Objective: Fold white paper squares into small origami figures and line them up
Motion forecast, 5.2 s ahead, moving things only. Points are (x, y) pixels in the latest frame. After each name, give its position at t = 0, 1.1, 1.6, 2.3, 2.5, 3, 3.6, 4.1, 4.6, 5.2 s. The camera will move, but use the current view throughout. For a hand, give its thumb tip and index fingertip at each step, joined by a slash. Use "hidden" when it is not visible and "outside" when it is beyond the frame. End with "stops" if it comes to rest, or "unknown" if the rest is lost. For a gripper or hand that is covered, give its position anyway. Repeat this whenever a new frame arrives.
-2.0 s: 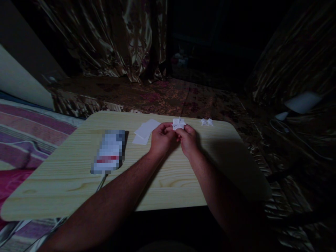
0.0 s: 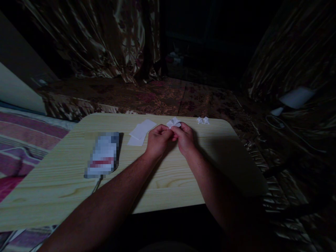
white folded paper figure: (174, 122) (172, 123) (168, 128) (167, 127) (167, 128) (169, 132) (169, 133) (169, 134) (168, 130) (168, 131)
left hand: (174, 131)/(171, 132) (172, 130)/(170, 131) (170, 132)/(167, 119) (166, 129)/(163, 126) (168, 129)/(165, 124) (167, 130)/(167, 128) (167, 130)/(167, 128) (166, 131)/(167, 130) (169, 132)/(165, 124) (170, 132)/(165, 123)

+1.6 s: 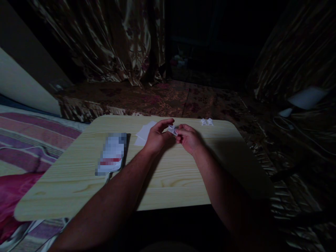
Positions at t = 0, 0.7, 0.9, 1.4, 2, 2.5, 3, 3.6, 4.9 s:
left hand: (174, 133)/(172, 121) (171, 130)/(168, 128) (172, 130)/(170, 125) (172, 131)/(172, 130) (172, 131)/(172, 129) (171, 132)/(171, 131) (173, 133)/(170, 126) stops
right hand: (177, 131)/(180, 128) (180, 124)/(178, 124) (176, 130)/(176, 123) (175, 132)/(176, 131) (177, 131)/(175, 129) stops

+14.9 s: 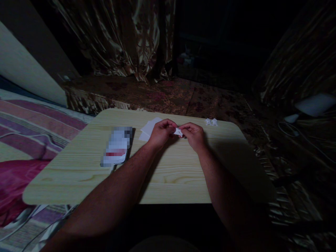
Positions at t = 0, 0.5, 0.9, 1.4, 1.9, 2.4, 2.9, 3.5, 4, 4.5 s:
left hand: (177, 128)/(176, 127) (181, 129)/(175, 122) (180, 129)/(175, 121) (180, 130)/(176, 123) (178, 128)/(173, 121) (178, 128)/(173, 121) (178, 128)/(173, 121) (179, 129)/(173, 121) (180, 129)/(175, 122) (181, 130)/(176, 123)

